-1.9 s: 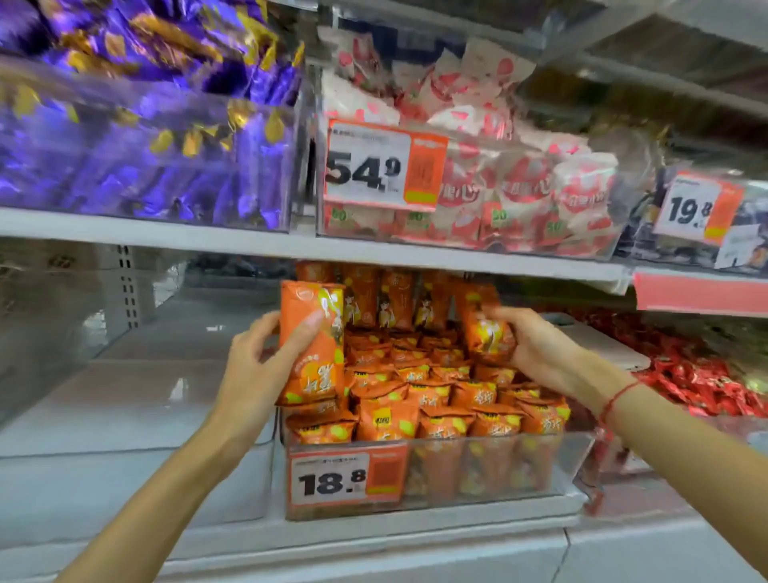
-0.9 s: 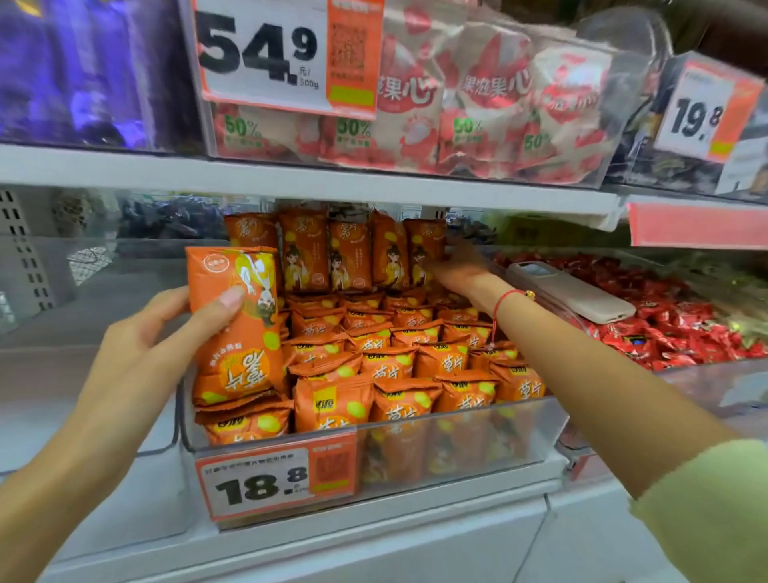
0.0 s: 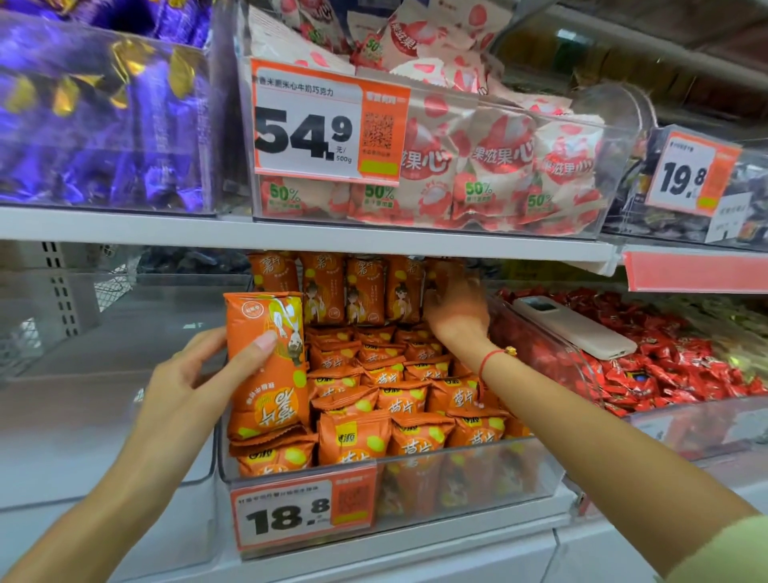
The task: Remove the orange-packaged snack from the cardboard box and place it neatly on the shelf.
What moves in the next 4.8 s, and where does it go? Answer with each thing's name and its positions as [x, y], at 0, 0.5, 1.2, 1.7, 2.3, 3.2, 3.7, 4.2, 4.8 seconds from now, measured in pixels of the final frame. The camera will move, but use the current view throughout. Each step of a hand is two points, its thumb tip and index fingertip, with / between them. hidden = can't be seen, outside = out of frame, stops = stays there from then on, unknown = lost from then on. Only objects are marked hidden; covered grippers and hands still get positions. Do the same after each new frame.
orange snack packet: [266, 365] [267, 364] [254, 350] [249, 336] [259, 346] [281, 297] stops
left hand: [265, 339]/[269, 320] [266, 337]/[273, 323] [248, 330]/[258, 311] [233, 318]/[233, 302] [248, 383]/[229, 356] [248, 399]/[238, 324] [251, 396]/[235, 331] outside/[148, 579] outside
right hand: [427, 287]/[446, 265] [428, 302]/[452, 268] [387, 304]/[376, 269] [270, 329]/[270, 322] [295, 353]/[304, 355] [269, 305]/[299, 306] [265, 310]/[296, 319] outside outside

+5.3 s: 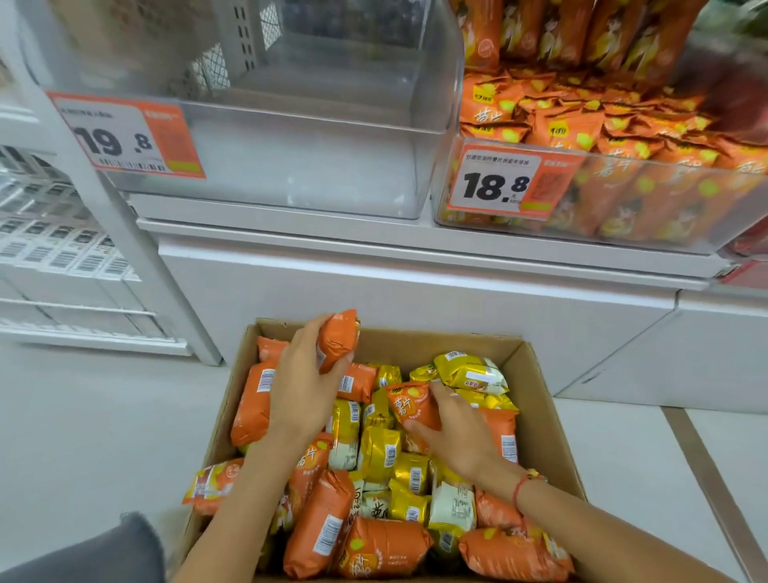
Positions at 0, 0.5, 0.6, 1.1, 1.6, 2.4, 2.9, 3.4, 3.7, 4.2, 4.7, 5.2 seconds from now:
orange snack packet: [415, 412] [502, 320] [545, 286] [621, 222] outside [532, 16] [544, 6] stops
orange snack packet: [336, 340] [366, 285] [397, 278] [473, 207] outside [439, 29] outside outside [588, 38] [607, 8] [602, 10] [602, 19]
left hand: [351, 349]/[334, 313] [340, 257]/[390, 259] [366, 242]/[416, 252] [471, 241]/[426, 191] outside outside/[427, 17] outside [513, 21]/outside [511, 54]/outside [479, 30]/outside [486, 49]/outside [443, 191]/[448, 170]
right hand: [403, 415]/[421, 391] [474, 298]/[480, 283] [517, 261]/[516, 236] [599, 190]/[570, 193] outside/[589, 29] [535, 7]/[543, 21] outside/[511, 1] outside [575, 39]/[595, 31] [571, 16]/outside [542, 43]/outside [578, 248]/[550, 237]

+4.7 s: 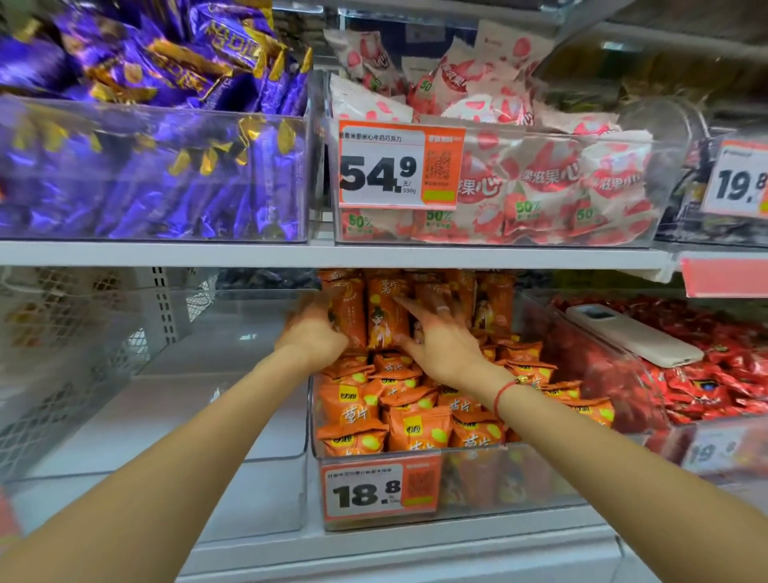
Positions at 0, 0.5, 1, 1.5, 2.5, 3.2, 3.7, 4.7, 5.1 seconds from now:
orange snack packet: hidden outside outside outside outside [517, 404] [521, 326] [468, 311] [472, 308]
orange snack packet: hidden hidden outside outside outside [275, 431] [323, 348] [331, 359] [332, 355]
left hand: [352, 342]/[348, 297] [271, 578]/[280, 540] outside outside outside [304, 398]/[315, 392] [336, 342]/[342, 333] [345, 353]/[345, 333] [356, 340]/[343, 323]
right hand: [396, 332]/[395, 289] outside/[424, 568] outside outside outside [493, 460]/[468, 412] [512, 311]/[525, 299] [462, 320]/[487, 311] [462, 324]/[484, 313]

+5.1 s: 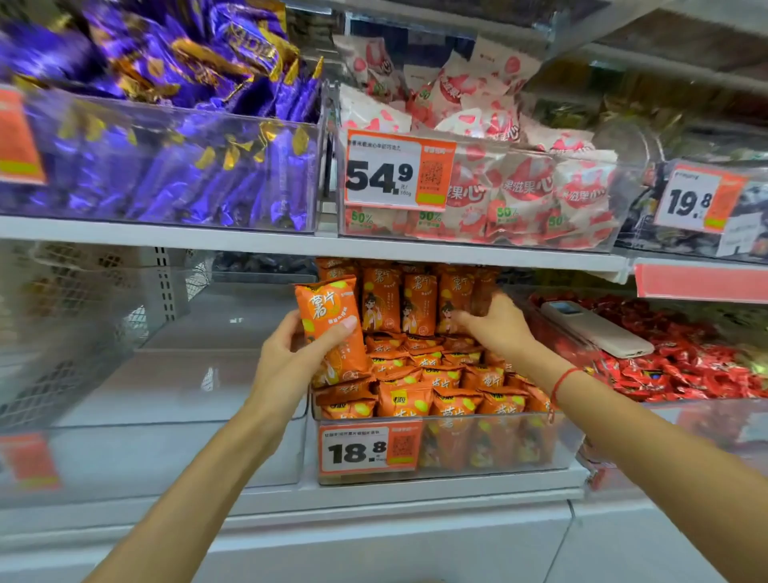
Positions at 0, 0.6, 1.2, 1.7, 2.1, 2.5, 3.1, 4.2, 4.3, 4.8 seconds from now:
orange snack packet: [332, 332] [491, 330] [492, 302] stops
left hand: [353, 320]/[341, 306] [346, 333]/[328, 298] [328, 340]/[323, 316] [347, 317]/[346, 300] [375, 319]/[387, 286] [380, 317]/[391, 283] [388, 324]/[403, 289] outside outside outside
right hand: [445, 313]/[466, 304] [479, 346]/[481, 336] [477, 318]/[497, 320] [472, 316]/[498, 315] [483, 314]/[501, 299] [458, 315]/[460, 278] [471, 316]/[470, 277] outside outside outside

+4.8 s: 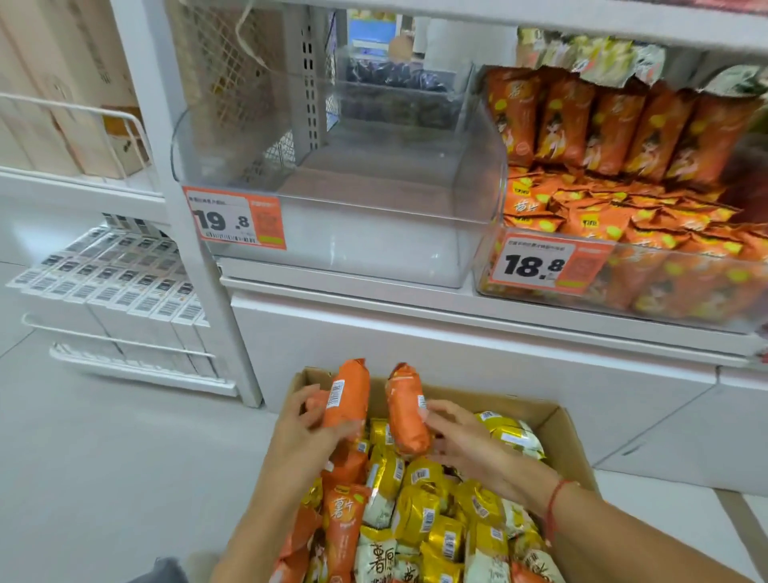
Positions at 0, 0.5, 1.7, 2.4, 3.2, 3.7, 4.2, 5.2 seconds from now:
orange snack packet: [407, 409] [516, 371] [527, 127] [571, 65] [531, 136] [532, 133] [528, 126] [528, 126]
orange snack packet: [346, 402] [432, 368] [449, 179] [549, 174] [567, 148] [573, 143] [578, 130] [578, 130]
orange snack packet: [348, 460] [348, 460] [348, 460] [348, 460] [348, 460] [348, 460] [348, 460] [343, 418]
left hand: [364, 426]/[332, 386] [463, 391]/[442, 362] [453, 168]/[426, 157] [575, 128]/[551, 103] [532, 164]/[546, 93] [537, 160]/[542, 78] [436, 270]/[441, 249] [342, 413]/[342, 420]
right hand: [414, 414]/[412, 408] [509, 345]/[470, 352] [516, 125]/[538, 141] [572, 169]/[553, 146] [574, 147]/[595, 133] [583, 154]/[617, 103] [538, 305]/[522, 299] [350, 445]/[368, 413]

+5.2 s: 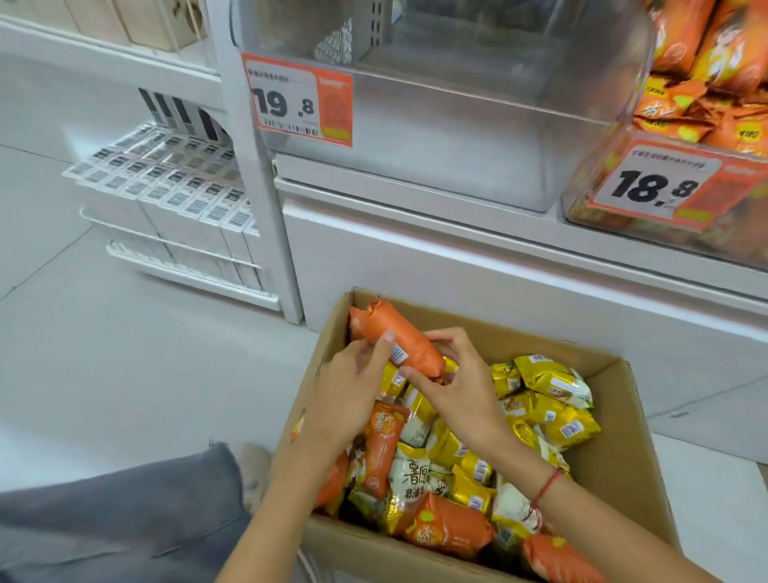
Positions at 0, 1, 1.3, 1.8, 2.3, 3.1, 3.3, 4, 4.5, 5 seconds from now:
orange snack packet: [398, 339] [346, 319] [449, 315] outside outside outside outside outside outside outside
orange snack packet: [382, 447] [408, 401] [536, 332] outside outside outside stops
left hand: [397, 335]/[392, 342] [346, 301]/[361, 293] [417, 293]/[448, 298] outside/[680, 93] outside outside outside outside outside [598, 242]/[610, 213]
right hand: [400, 367]/[421, 339] [405, 384]/[426, 379] [537, 311]/[513, 319] outside outside outside outside outside outside [758, 267]/[733, 257]

